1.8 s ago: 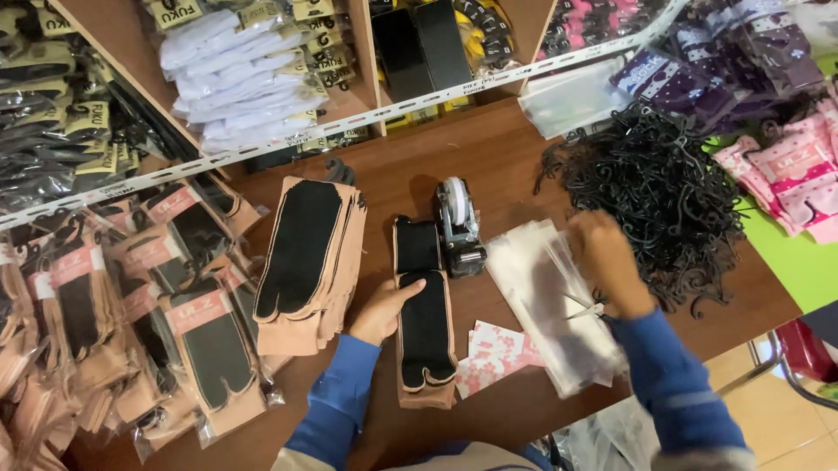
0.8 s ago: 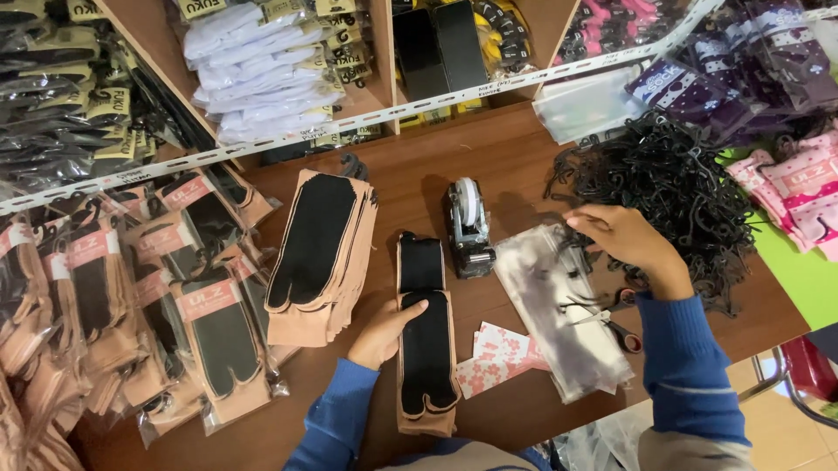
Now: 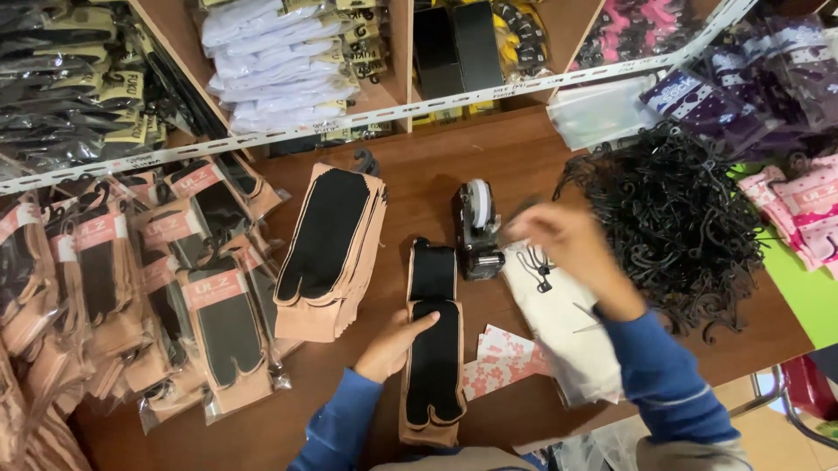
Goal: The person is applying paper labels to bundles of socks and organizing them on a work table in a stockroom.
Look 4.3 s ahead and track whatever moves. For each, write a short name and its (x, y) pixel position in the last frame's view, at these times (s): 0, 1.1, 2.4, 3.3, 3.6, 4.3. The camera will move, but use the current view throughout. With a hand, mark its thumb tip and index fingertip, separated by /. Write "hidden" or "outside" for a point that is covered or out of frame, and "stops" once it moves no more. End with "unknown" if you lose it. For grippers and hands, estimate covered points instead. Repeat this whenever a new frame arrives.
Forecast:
peach and black sock pair: (433, 370) (372, 295) (321, 244) stops
peach and black sock pair: (432, 273) (432, 273) (450, 305) (454, 323) (463, 286) (429, 299)
black plastic hanger hook: (513, 220) (383, 183) (363, 160) stops
left hand: (443, 314)/(440, 308) (319, 348)/(343, 330) (409, 328)/(418, 306) (434, 385)/(444, 359) (453, 423)/(456, 375) (414, 425)/outside
right hand: (519, 229)/(512, 227) (391, 176)/(383, 191) (475, 347)/(477, 243) (444, 334)/(434, 303) (464, 238)/(407, 139) (407, 194)/(411, 173)

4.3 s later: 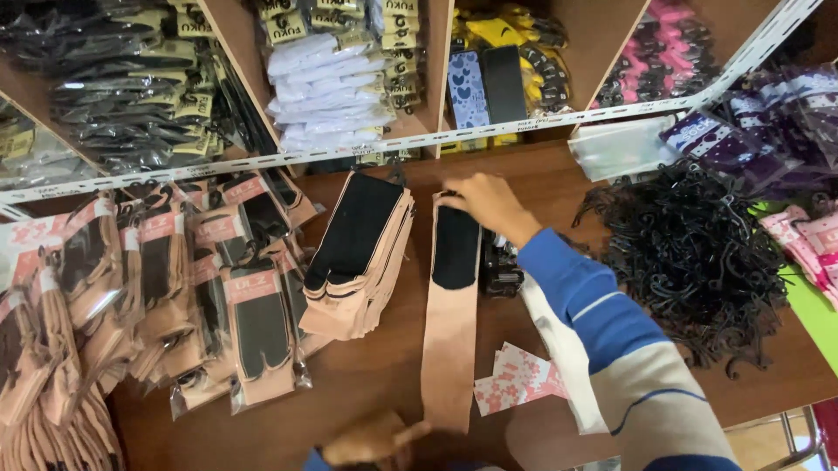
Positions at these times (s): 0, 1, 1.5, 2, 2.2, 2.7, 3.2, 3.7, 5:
peach and black sock pair: (452, 307) (452, 358) (453, 367) (453, 365) (452, 365) (452, 368) (455, 376) (448, 383) (349, 222)
black plastic hanger hook: hidden (585, 276) (599, 249) (607, 254) (604, 255) (619, 252) (503, 283) (418, 287) (379, 133)
tangled black hanger hooks: hidden (566, 275) (589, 247) (558, 270) stops
left hand: (432, 426)/(406, 470) (455, 298)/(454, 292) (451, 304)/(452, 299) (452, 304)/(454, 298) (451, 303)/(453, 298) (451, 304)/(452, 299) (464, 316)/(471, 311) (451, 330)/(456, 330) (286, 260)/(296, 268)
right hand: (438, 206)/(442, 188) (599, 286)/(609, 278) (616, 271)/(616, 251) (626, 263)/(619, 250) (610, 261)/(615, 258) (618, 261)/(606, 270) (518, 285)/(510, 283) (425, 293)/(422, 291) (382, 127)/(370, 139)

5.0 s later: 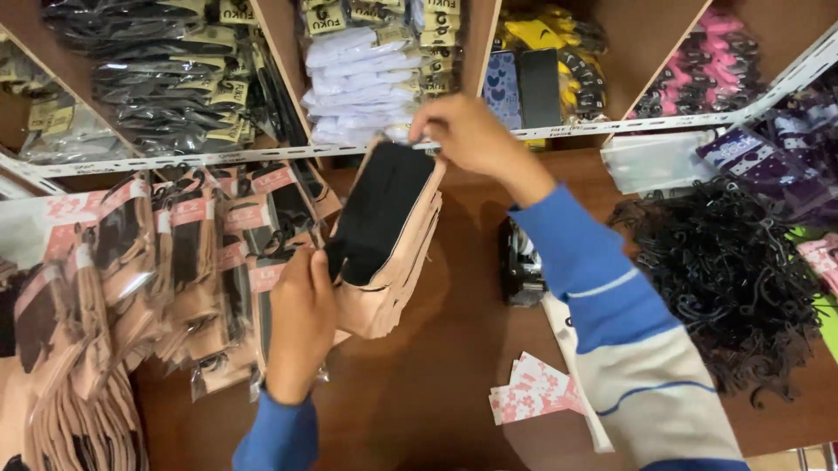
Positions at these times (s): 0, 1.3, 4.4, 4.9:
peach and black sock pair: (380, 222) (423, 283) (490, 336) (490, 336)
stack of peach and black socks: (390, 255) (416, 304) (487, 348) (487, 348)
black plastic hanger hook: (419, 135) (444, 204) (476, 244) (476, 244)
left hand: (317, 257)/(325, 265) (405, 319)/(414, 303) unknown
right hand: (422, 129)/(410, 140) (379, 312)/(396, 246) (553, 422)/(546, 361) (554, 414)/(546, 398)

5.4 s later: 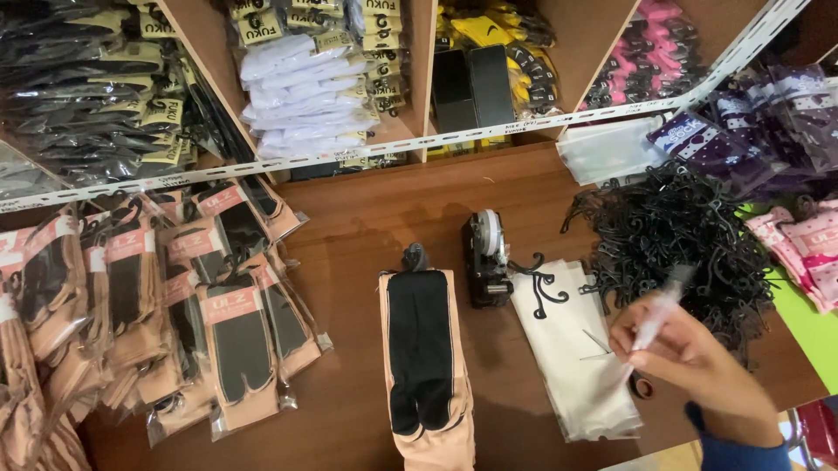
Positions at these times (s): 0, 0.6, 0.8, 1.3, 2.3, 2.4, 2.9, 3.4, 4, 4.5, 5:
peach and black sock pair: (424, 362) (424, 362) (424, 362) (424, 362) (424, 362) (424, 362) (424, 362) (440, 376) (440, 365) (453, 417) (450, 416)
bunch of pink floral paper labels: (651, 327) (513, 346) (517, 347) (528, 345) (527, 344) (530, 342) (561, 336) stops
pink ULZ paper label: hidden hidden hidden hidden (397, 439) (403, 451) (434, 321) (432, 327) (438, 335) (451, 392) (452, 397)
black plastic hanger hook: (415, 256) (415, 256) (415, 256) (415, 256) (415, 256) (415, 256) (415, 256) (425, 265) (442, 355) (462, 455) (455, 462)
right hand: (623, 361)/(615, 339) (532, 374)/(530, 331) (532, 358)/(533, 341) (546, 350)/(546, 341) (548, 354)/(544, 339) (548, 368)/(539, 325) (517, 320)/(510, 297) (479, 330)/(467, 322) (476, 363)/(469, 360) (491, 408)/(472, 403) (493, 310)/(517, 266)

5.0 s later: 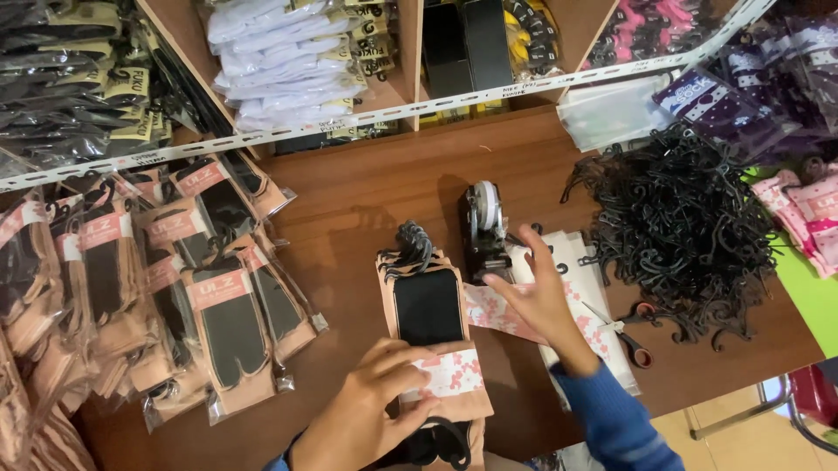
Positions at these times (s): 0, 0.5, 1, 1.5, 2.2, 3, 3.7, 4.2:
peach and black sock pair: (443, 396) (442, 398) (440, 397) (449, 395) (443, 391) (531, 177) stops
pink ULZ paper label: (445, 374) (443, 376) (441, 376) (452, 373) (433, 362) (550, 151) stops
pink ULZ paper label: hidden hidden hidden hidden hidden (506, 314) (469, 391) (428, 303)
black plastic hanger hook: (448, 441) (443, 440) (441, 439) (454, 438) (512, 279) (568, 127) stops
left hand: (438, 401)/(422, 396) (436, 402)/(419, 397) (437, 401)/(422, 395) (442, 397)/(429, 391) (405, 346)/(425, 340) (490, 435)/(497, 419) (459, 408)/(450, 335) (364, 305)/(370, 297)
right hand: (487, 284)/(512, 238) (487, 243)/(483, 236) (493, 274)/(489, 273) (489, 327)/(475, 316) (483, 363)/(466, 350) (507, 321)/(508, 296) (476, 388)/(468, 380) (483, 307)/(472, 295)

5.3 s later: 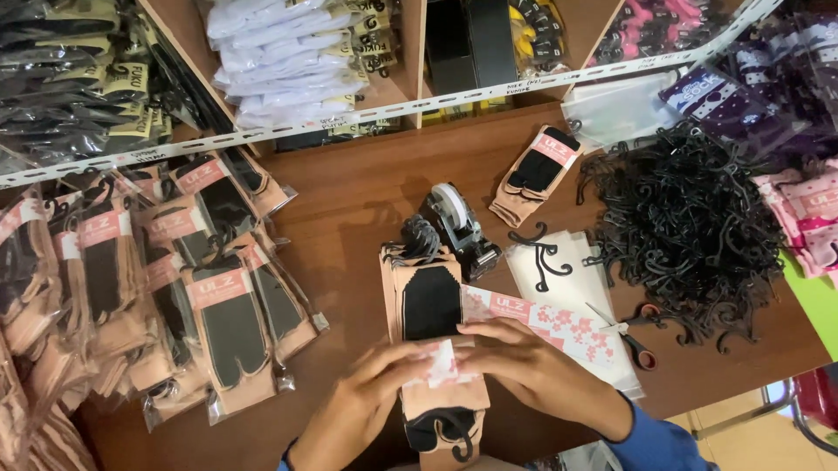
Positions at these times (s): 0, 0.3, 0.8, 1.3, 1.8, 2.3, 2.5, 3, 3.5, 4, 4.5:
peach and black sock pair: (443, 390) (442, 394) (441, 396) (448, 392) (439, 383) (573, 182) (558, 175) stops
peach and black sock pair: (429, 307) (429, 307) (429, 307) (429, 307) (429, 307) (429, 307) (429, 307) (429, 307) (429, 307) (440, 355) (442, 346)
pink ULZ paper label: (553, 149) (553, 149) (553, 149) (553, 149) (553, 149) (597, 144) (544, 140) stops
pink ULZ paper label: (439, 362) (444, 370) (447, 371) (453, 370) (436, 364) (596, 144) (577, 151) stops
pink ULZ paper label: hidden hidden hidden hidden hidden hidden (504, 309) (541, 284) (424, 291) (430, 297) (432, 314)
black plastic hanger hook: (454, 432) (454, 438) (455, 437) (461, 436) (560, 239) (628, 104) (593, 127) stops
left hand: (405, 389)/(436, 360) (435, 398)/(433, 381) (441, 397)/(432, 384) (446, 392)/(426, 393) (420, 378)/(420, 353) (428, 374)/(430, 348) (487, 333)/(484, 289) (472, 378)/(441, 273) (359, 313)/(353, 298) (406, 305)/(396, 299) (407, 355)/(417, 334)
right hand: (485, 372)/(456, 370) (506, 287)/(496, 262) (492, 270)/(489, 270) (476, 342)/(466, 330) (477, 370)/(461, 357) (615, 218)/(619, 198) (512, 320)/(513, 294) (539, 309)/(541, 308) (498, 291)/(484, 263) (462, 302)/(461, 273) (476, 348)/(463, 339)

